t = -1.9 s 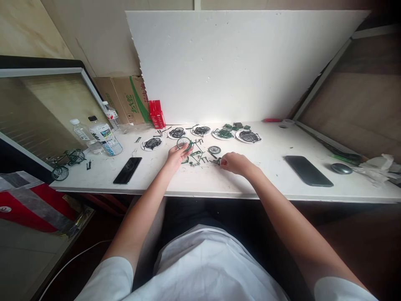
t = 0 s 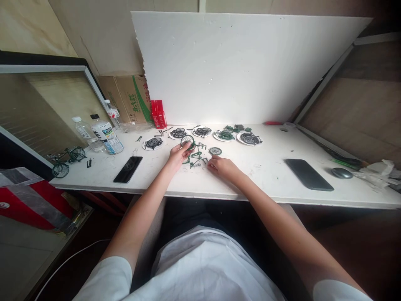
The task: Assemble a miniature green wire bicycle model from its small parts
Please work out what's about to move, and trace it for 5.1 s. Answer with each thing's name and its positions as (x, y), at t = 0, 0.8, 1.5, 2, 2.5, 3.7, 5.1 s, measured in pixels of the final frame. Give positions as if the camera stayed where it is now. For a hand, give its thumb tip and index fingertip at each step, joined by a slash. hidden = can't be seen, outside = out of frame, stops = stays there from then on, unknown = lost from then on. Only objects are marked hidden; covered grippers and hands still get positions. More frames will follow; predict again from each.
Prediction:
green miniature bicycle frame with wheel: (192, 147) (195, 148) (199, 150) stops
left hand: (191, 144)/(189, 143) (196, 145)/(195, 146) (201, 149)/(197, 147) (201, 149)/(198, 148) (201, 150)/(198, 148) (203, 150)/(199, 148) (204, 153)/(201, 150)
right hand: (209, 166)/(210, 168) (205, 157)/(206, 162) (207, 159)/(208, 163) (207, 159)/(208, 163) (206, 160)/(207, 164) (206, 161)/(206, 164) (202, 166)/(199, 163)

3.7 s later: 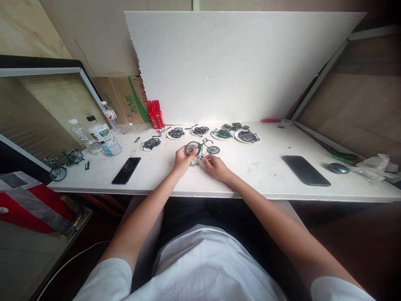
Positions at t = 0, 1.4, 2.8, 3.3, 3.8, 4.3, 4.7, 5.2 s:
left hand: (200, 149)/(196, 147) (202, 152)/(199, 149) (198, 149)/(196, 149) (200, 151)/(198, 149) (201, 155)/(200, 153) (204, 156)/(203, 153) stops
right hand: (203, 160)/(204, 163) (199, 165)/(196, 162) (200, 166)/(195, 158) (203, 160)/(199, 154) (203, 159)/(202, 157) stops

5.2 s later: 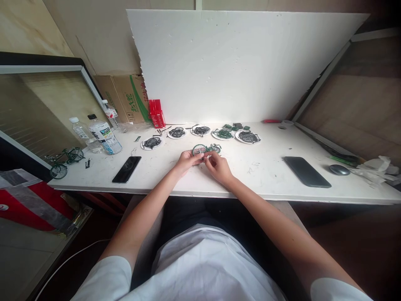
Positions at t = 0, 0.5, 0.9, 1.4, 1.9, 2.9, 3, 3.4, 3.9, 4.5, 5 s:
green miniature bicycle frame with wheel: (204, 150) (185, 144) (175, 138) (175, 138) (176, 139) (179, 140) (179, 141) stops
left hand: (204, 154)/(205, 152) (185, 142)/(183, 141) (177, 140)/(173, 136) (176, 141)/(176, 136) (179, 143)/(179, 139) (181, 144)/(180, 139) stops
right hand: (205, 159)/(204, 158) (211, 152)/(210, 152) (216, 150)/(216, 151) (214, 153)/(213, 164) (210, 161)/(208, 157) (210, 161)/(209, 163) (210, 160)/(209, 163) (210, 160)/(209, 162) (217, 160)/(210, 162) (217, 162)/(214, 159) (217, 164)/(214, 160)

